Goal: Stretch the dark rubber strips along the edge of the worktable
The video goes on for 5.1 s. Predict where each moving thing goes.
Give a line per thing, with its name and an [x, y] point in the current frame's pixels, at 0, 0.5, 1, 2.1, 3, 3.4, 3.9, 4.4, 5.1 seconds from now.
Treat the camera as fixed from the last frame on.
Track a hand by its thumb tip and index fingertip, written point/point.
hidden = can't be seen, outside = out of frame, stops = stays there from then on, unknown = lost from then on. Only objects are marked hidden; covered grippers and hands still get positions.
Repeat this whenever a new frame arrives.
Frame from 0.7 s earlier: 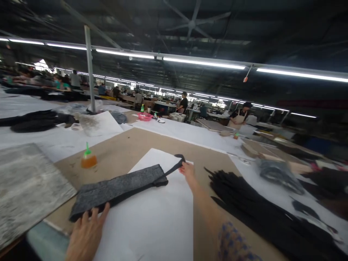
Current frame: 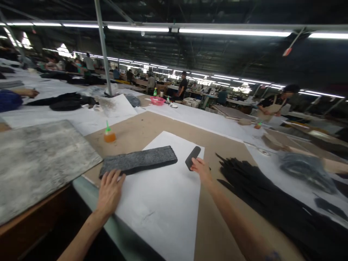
dark rubber strip: [192, 158] [166, 187] [163, 189] [161, 189] [163, 191] [151, 198] [149, 200] [140, 209] [125, 225]
left hand: [116, 185]/[125, 177] [130, 182]/[134, 191] [124, 208]/[132, 187] [119, 215]/[123, 209] [103, 214]/[115, 210] [106, 216]/[108, 228] [102, 222]/[104, 232] [94, 236]/[96, 245] [90, 250]/[87, 259]
right hand: [191, 158]/[193, 163] [148, 203]/[150, 202] [143, 199]/[141, 197] [138, 199]/[134, 200] [143, 200]/[134, 202] [123, 216]/[117, 217] [135, 207]/[129, 209] [140, 207]/[133, 210] [127, 218]/[122, 221]

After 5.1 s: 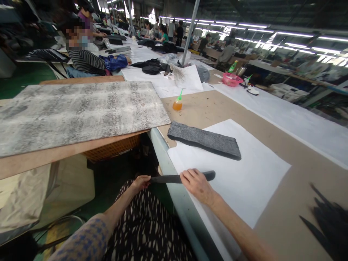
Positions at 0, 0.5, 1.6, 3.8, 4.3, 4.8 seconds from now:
dark rubber strip: [178, 179] [183, 178] [162, 182] outside hidden hidden
left hand: [153, 175]/[150, 178] [168, 172]/[169, 177] [153, 180]/[150, 185] unknown
right hand: [186, 177]/[181, 176] [186, 178]/[183, 177] [188, 181]/[183, 180] outside [202, 155]/[201, 151] [188, 141]/[186, 143]

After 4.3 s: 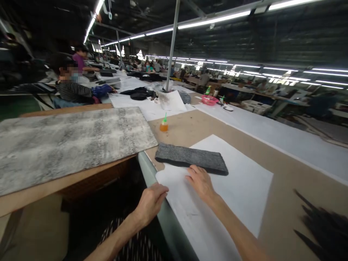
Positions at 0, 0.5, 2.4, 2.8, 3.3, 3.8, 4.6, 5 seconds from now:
dark rubber strip: hidden hidden [278, 185] [223, 197] [214, 197] [211, 197] stops
left hand: [166, 192]/[170, 193] [169, 182]/[172, 186] [174, 172]/[178, 166] [186, 176]/[187, 183] [173, 194]/[180, 180] [169, 187]/[174, 190] [165, 201]/[174, 193] [163, 200]/[171, 193]
right hand: [190, 176]/[189, 171] [176, 162]/[174, 164] [284, 179]/[284, 182] [200, 193]/[200, 198] [190, 197]/[189, 195] [183, 189]/[179, 189] [185, 195]/[180, 192] [185, 195]/[176, 190]

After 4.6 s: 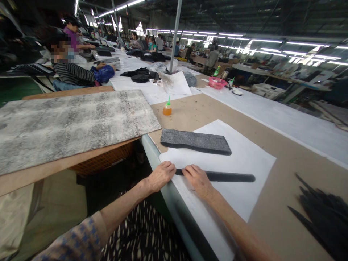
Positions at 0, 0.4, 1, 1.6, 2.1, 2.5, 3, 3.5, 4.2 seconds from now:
dark rubber strip: [212, 176] [212, 176] [204, 178] [195, 179] [178, 182] [168, 182] [171, 183] [173, 183] [154, 185]
left hand: [169, 178]/[177, 172] [166, 177]/[174, 172] [162, 169]/[163, 178] [157, 173]/[157, 178] [145, 179]/[143, 183] [137, 181]/[135, 184] [169, 179]/[169, 183] [168, 179]/[167, 183] [148, 182]/[147, 188]
right hand: [187, 174]/[182, 172] [187, 174]/[179, 170] [177, 178]/[170, 174] [190, 178]/[182, 176] [193, 182]/[185, 179] [178, 180]/[172, 179] [177, 181]/[174, 181] [197, 180]/[191, 179] [185, 180]/[178, 178]

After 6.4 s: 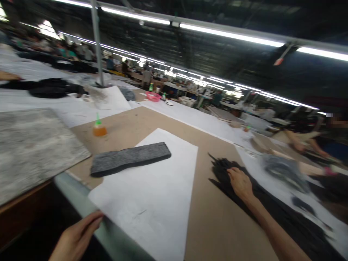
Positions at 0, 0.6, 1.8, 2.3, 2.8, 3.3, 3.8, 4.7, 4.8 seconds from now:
dark rubber strip: hidden hidden hidden hidden [207, 150] [160, 179] [154, 184] stops
left hand: [102, 220]/[104, 216] [103, 199]/[109, 199] [106, 188]/[112, 179] [113, 188]/[124, 170] [116, 181]/[124, 168] [125, 178]/[128, 184] [111, 206]/[121, 186] [107, 212]/[113, 208] [103, 224]/[113, 210]
right hand: [231, 174]/[227, 172] [115, 174]/[113, 176] [112, 167]/[112, 171] unknown

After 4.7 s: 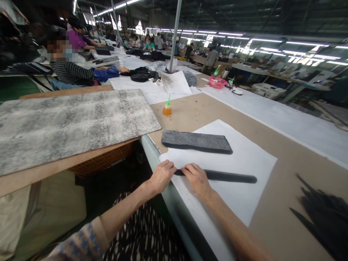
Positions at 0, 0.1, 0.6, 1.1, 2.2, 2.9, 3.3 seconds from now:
dark rubber strip: [214, 175] [214, 175] [212, 176] [211, 183] [192, 182] [174, 185] [175, 184]
left hand: [171, 175]/[175, 174] [168, 181]/[175, 176] [163, 176]/[172, 171] [159, 169]/[164, 168] [152, 177]/[152, 181] [142, 182]/[141, 187] [143, 186]/[141, 189]
right hand: [186, 172]/[182, 171] [186, 173]/[182, 171] [186, 175]/[178, 170] [185, 180]/[177, 175] [191, 181]/[183, 178] [183, 183]/[176, 182] [189, 185]/[181, 181]

